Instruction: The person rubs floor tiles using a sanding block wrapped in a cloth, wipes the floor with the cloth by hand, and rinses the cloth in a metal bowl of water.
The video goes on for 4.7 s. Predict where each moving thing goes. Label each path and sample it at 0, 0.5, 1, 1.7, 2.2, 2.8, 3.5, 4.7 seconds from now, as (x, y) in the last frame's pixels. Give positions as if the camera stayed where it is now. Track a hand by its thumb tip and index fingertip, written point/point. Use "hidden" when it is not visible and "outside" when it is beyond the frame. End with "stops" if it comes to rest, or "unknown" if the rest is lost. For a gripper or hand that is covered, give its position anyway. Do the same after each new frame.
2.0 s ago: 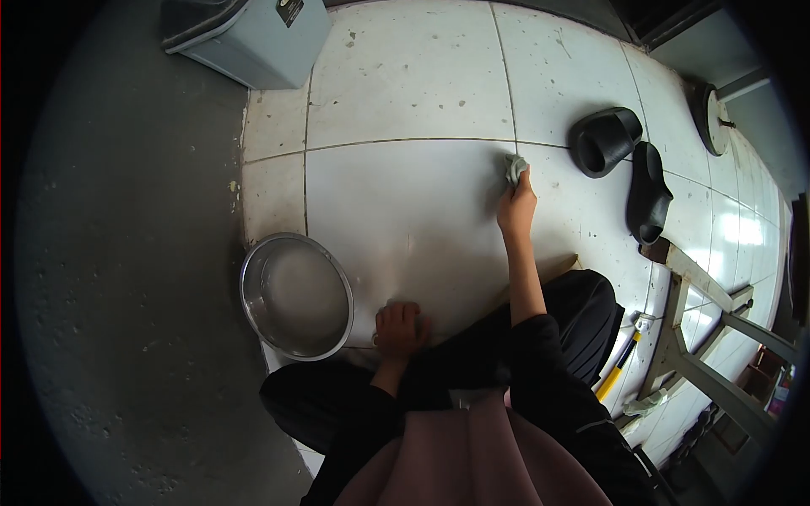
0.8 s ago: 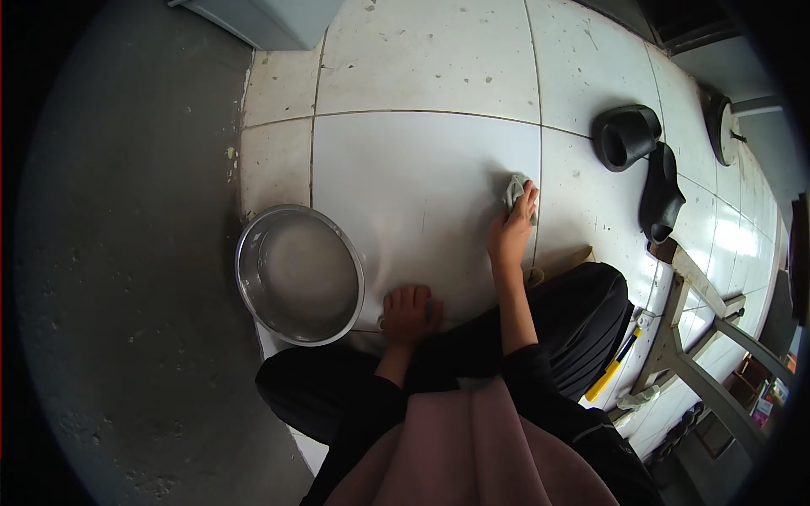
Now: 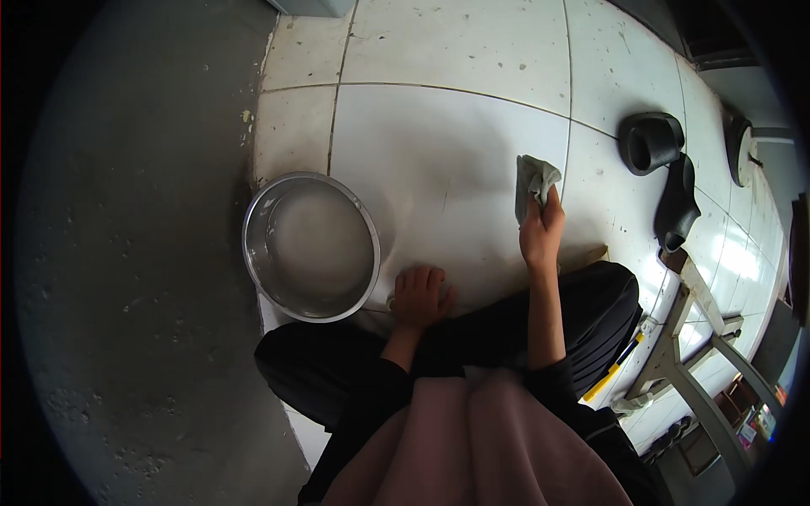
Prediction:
grey folded cloth: (535, 183) (445, 183) (506, 184) (432, 113) (351, 105) (363, 109) (371, 93) (381, 155)
left hand: (453, 283)/(438, 275) (448, 286)/(436, 271) (451, 283)/(438, 275) (436, 280)/(431, 270) (431, 285)/(435, 282) (440, 281)/(435, 272) stops
right hand: (529, 192)/(529, 173) (434, 198)/(441, 160) (491, 204)/(493, 171) (404, 112)/(433, 91) (334, 124)/(332, 100) (348, 124)/(342, 99) (360, 104)/(348, 84) (376, 167)/(357, 145)

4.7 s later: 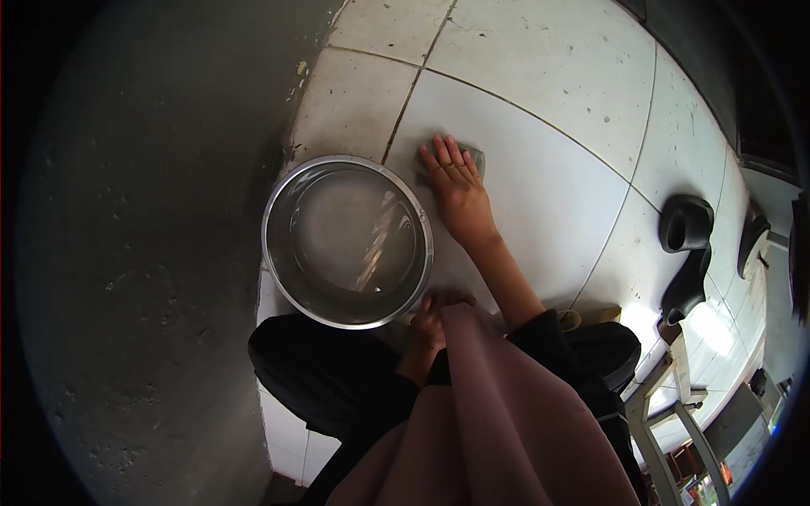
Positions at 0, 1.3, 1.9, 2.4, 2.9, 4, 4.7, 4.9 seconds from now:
grey folded cloth: (452, 163) (428, 158) (546, 127) (532, 126) (563, 144) (610, 208) (531, 239) (558, 170)
right hand: (440, 174)/(430, 144) (408, 182)/(395, 152) (529, 131)/(536, 105) (513, 128)/(533, 106) (553, 152)/(558, 124) (597, 207)/(609, 186) (516, 245)/(521, 217) (541, 177)/(553, 150)

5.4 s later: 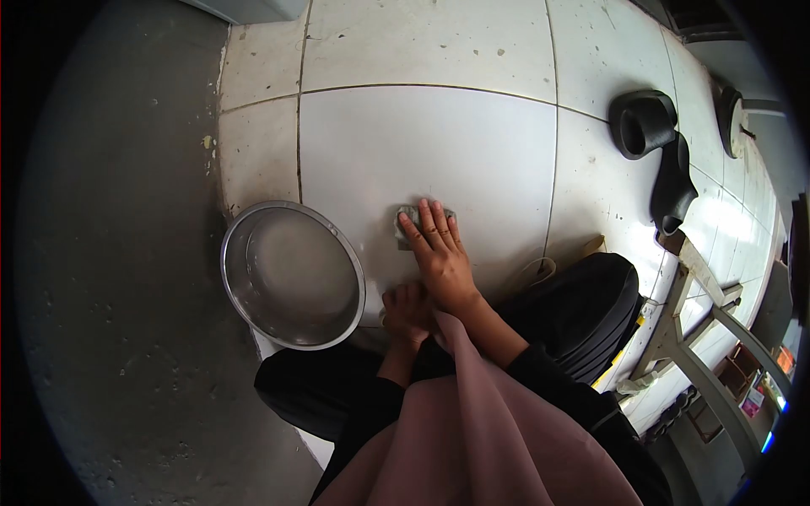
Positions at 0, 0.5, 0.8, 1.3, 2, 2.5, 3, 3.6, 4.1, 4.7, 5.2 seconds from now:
grey folded cloth: (423, 225) (543, 129) (495, 234) (548, 160) (366, 125) (331, 182) (325, 116) (326, 127) (523, 108) (334, 128) (538, 136)
right hand: (420, 236)/(402, 208) (529, 134)/(538, 109) (491, 243)/(497, 208) (535, 166)/(551, 140) (368, 139)/(347, 108) (332, 208)/(297, 193) (334, 133)/(300, 115) (335, 143)/(304, 122) (514, 120)/(517, 91) (334, 147)/(316, 117) (525, 144)/(530, 115)

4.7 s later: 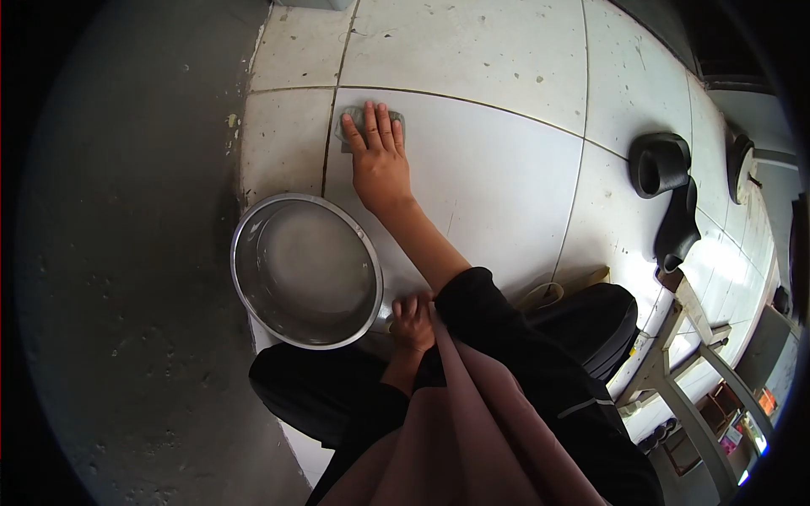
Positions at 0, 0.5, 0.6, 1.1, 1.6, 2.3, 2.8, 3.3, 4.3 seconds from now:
grey folded cloth: (370, 128) (564, 166) (548, 171) (431, 239) (561, 219) (400, 131) (433, 248) (375, 221) (343, 306)
round metal bowl: (306, 271) (306, 271) (306, 271) (306, 271) (306, 271) (307, 271) (311, 275) (315, 362) (288, 434)
left hand: (435, 300)/(433, 297) (439, 300)/(437, 298) (439, 300)/(436, 298) (441, 301)/(437, 298) (445, 301)/(440, 299) (331, 324)/(337, 307) (335, 319)/(336, 302) (327, 412)/(331, 391) (309, 467)/(310, 463)
right hand: (366, 147)/(353, 113) (550, 172)/(559, 145) (531, 176)/(542, 148) (437, 251)/(413, 225) (545, 222)/(563, 197) (402, 150)/(376, 120) (426, 258)/(412, 232) (365, 244)/(338, 220) (354, 319)/(319, 309)

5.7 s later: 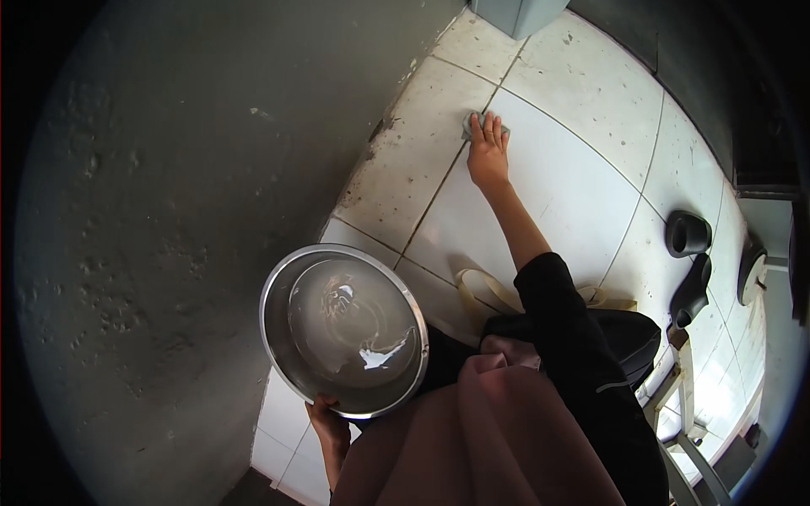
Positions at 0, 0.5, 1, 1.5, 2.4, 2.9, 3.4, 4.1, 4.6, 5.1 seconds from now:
grey folded cloth: (483, 126) (550, 175) (602, 223) (517, 266) (575, 263) (623, 185) (492, 166) (581, 259) (443, 240) (461, 192)
round metal bowl: (344, 331) (336, 333) (324, 363) (330, 365) (377, 344) (375, 334) (370, 357) (350, 367) (338, 374) (339, 375)
left hand: (328, 393)/(323, 374) (326, 401)/(326, 382) (319, 425)/(319, 398) (324, 431)/(321, 401) (360, 415)/(358, 383) (348, 403)/(341, 372) (343, 418)/(335, 401) (329, 424)/(328, 418) (321, 429)/(318, 423) (324, 432)/(319, 424)

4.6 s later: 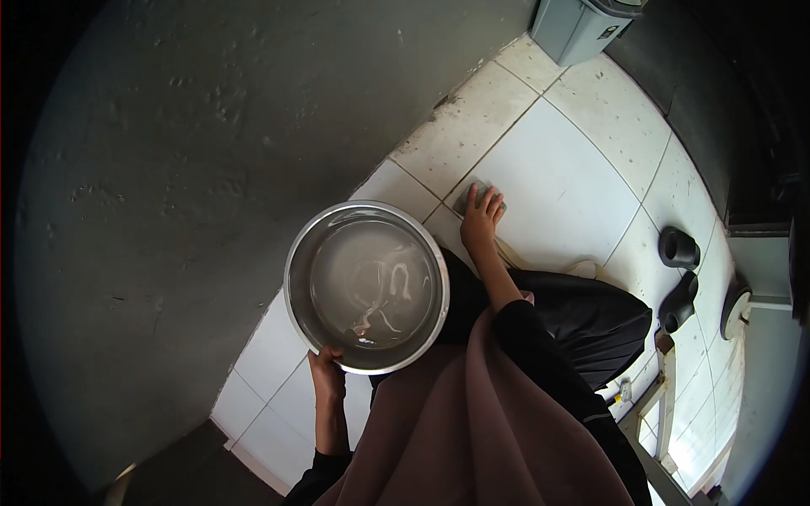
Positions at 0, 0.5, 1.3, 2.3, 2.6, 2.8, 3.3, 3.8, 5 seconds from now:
grey folded cloth: (477, 200) (499, 167) (627, 204) (575, 246) (538, 230) (527, 216) (503, 199) (491, 195) (477, 241)
round metal bowl: (366, 287) (366, 289) (383, 315) (482, 282) (467, 261) (465, 245) (478, 218) (478, 218) (473, 222)
left hand: (330, 345)/(327, 339) (333, 347)/(327, 341) (346, 368)/(358, 360) (430, 329)/(436, 315) (420, 306)/(424, 290) (422, 282)/(427, 274) (449, 252)/(442, 236) (449, 252)/(442, 236) (460, 226)/(455, 202)
right hand: (473, 213)/(479, 185) (497, 180)/(502, 153) (662, 204)/(633, 177) (585, 221)/(570, 226) (536, 215)/(530, 213) (513, 206)/(515, 200) (490, 191)/(503, 192) (487, 202)/(493, 184) (478, 212)/(478, 208)

